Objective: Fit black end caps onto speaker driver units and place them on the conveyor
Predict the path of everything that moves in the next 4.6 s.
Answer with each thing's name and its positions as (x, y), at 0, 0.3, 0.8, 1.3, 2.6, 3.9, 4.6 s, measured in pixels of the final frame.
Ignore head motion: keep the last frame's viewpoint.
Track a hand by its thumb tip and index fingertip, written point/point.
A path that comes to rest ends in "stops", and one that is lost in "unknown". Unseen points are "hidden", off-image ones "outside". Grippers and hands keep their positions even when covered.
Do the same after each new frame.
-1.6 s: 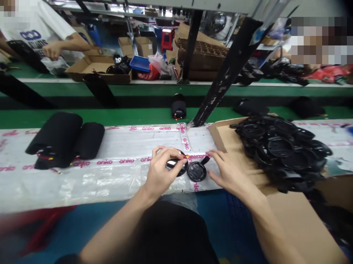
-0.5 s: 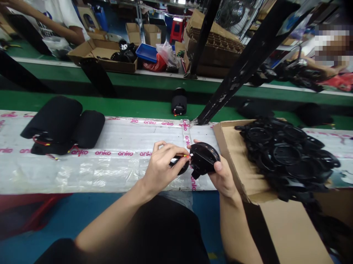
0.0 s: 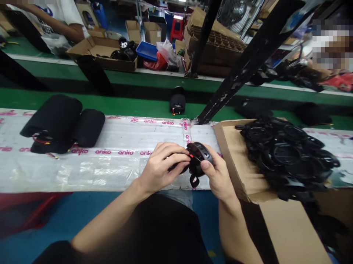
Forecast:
black cylindrical speaker unit: (178, 163) (175, 163) (182, 160) (195, 156) (181, 158) (172, 157) (173, 154)
black end cap with strap: (200, 158) (199, 160) (202, 159) (211, 157) (201, 157) (173, 156) (173, 152)
left hand: (189, 162)/(190, 160) (190, 161)/(193, 160) (191, 159)/(193, 159) (183, 157)/(185, 156) (184, 159)/(189, 159) (170, 148)/(181, 145) (161, 154)/(167, 150)
right hand: (199, 160)/(193, 145) (203, 157)/(192, 145) (203, 158)/(192, 147) (203, 158)/(192, 148) (192, 171)/(195, 139) (166, 174)/(187, 148) (186, 161)/(187, 155)

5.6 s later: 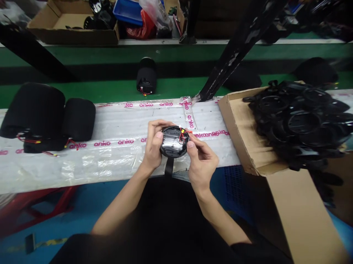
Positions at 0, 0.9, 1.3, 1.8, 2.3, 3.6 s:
black cylindrical speaker unit: (173, 142) (182, 137) (162, 114) (160, 47) (132, 20) (132, 20)
black end cap with strap: hidden hidden (165, 102) (157, 31) outside outside
black cylindrical speaker unit: (146, 76) (146, 76) (134, 69) (118, 90) (163, 131) (173, 145)
left hand: (162, 131)/(169, 128) (163, 133)/(178, 129) (146, 74)/(127, 64) (129, 94)/(106, 56) (167, 146)/(156, 113) (181, 121)/(178, 130)
right hand: (188, 141)/(187, 138) (179, 158)/(188, 134) (164, 135)/(168, 113) (158, 55)/(161, 54) (165, 151)/(171, 119) (191, 130)/(191, 144)

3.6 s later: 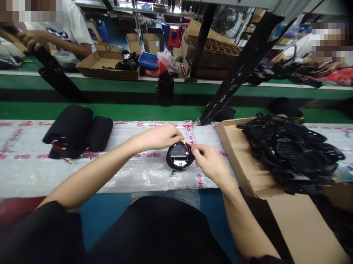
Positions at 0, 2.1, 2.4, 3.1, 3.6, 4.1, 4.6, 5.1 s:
black cylindrical speaker unit: (180, 155) (184, 154) (184, 153) (186, 153) (188, 154) (186, 155) stops
black end cap with strap: hidden hidden (226, 145) (204, 154) (214, 141) (208, 148) stops
left hand: (185, 139)/(182, 146) (179, 151)/(177, 142) (188, 158)/(182, 153) (196, 149)/(194, 149) (198, 153)/(200, 153) (197, 153)/(199, 152) (195, 153)/(197, 151) (195, 154)/(198, 154)

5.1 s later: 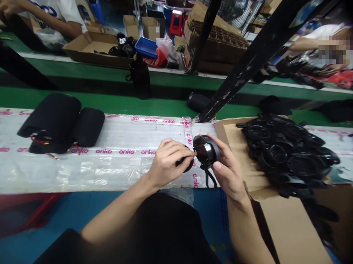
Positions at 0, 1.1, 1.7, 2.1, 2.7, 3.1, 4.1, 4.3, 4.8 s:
black cylindrical speaker unit: (182, 158) (180, 156) (180, 154) (180, 154) (182, 153) (175, 155) (147, 75) stops
black end cap with strap: (206, 150) (182, 155) (182, 152) (183, 153) (184, 150) (179, 152) (146, 60) stops
black cylindrical speaker unit: (201, 102) (201, 102) (201, 102) (201, 102) (201, 102) (188, 97) (193, 140) (188, 142) (195, 152)
left hand: (193, 155)/(196, 156) (176, 147)/(186, 145) (163, 157)/(169, 146) (167, 149)/(178, 141) (165, 151)/(176, 140) (175, 174)/(170, 141) (162, 97)/(158, 97) (174, 129)/(183, 130) (181, 159)/(180, 136)
right hand: (212, 161)/(208, 136) (173, 166)/(193, 141) (193, 157)/(189, 151) (190, 160)/(190, 148) (187, 169)/(192, 146) (184, 112)/(189, 90) (193, 143)/(179, 142) (197, 147)/(176, 137) (190, 163)/(202, 138)

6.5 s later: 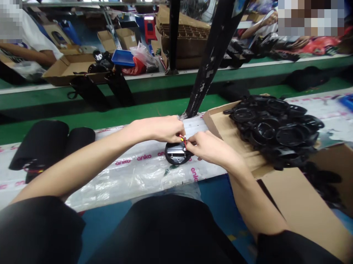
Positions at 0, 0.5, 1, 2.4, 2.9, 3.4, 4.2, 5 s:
black cylindrical speaker unit: (178, 152) (179, 152) (180, 153) (187, 155) (175, 154) (163, 151) (166, 151) (162, 151)
black end cap with strap: hidden hidden hidden hidden (264, 130) (189, 156) (192, 137) (194, 143)
left hand: (178, 139)/(174, 145) (170, 139)/(172, 139) (167, 159)/(170, 162) (165, 160)/(168, 162) (179, 168)/(164, 140) (169, 170)/(166, 139) (178, 145)/(178, 144) (179, 146)/(180, 146)
right hand: (188, 144)/(193, 155) (187, 145)/(193, 154) (184, 140)/(181, 144) (205, 157)/(202, 154) (249, 138)/(254, 143) (202, 161)/(194, 156) (204, 134)/(185, 125) (203, 148)/(190, 125)

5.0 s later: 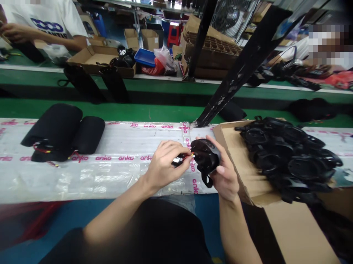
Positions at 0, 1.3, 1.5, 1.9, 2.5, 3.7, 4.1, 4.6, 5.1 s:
black end cap with strap: (206, 155) (204, 158) (201, 159) (202, 162) (203, 163) (191, 159) (187, 162) (177, 163) (176, 162)
left hand: (190, 155)/(191, 156) (191, 155)/(189, 157) (190, 155)/(188, 158) (188, 156)/(189, 158) (189, 158)/(190, 158) (183, 161)/(185, 162) (177, 163)/(182, 160) (163, 156)/(171, 145) (164, 153)/(174, 149)
right hand: (216, 164)/(204, 136) (205, 174)/(208, 145) (201, 172)/(205, 145) (200, 175)/(205, 147) (204, 178)/(209, 152) (189, 167)/(195, 141) (181, 178)/(189, 146) (165, 176)/(184, 150) (188, 166)/(192, 157)

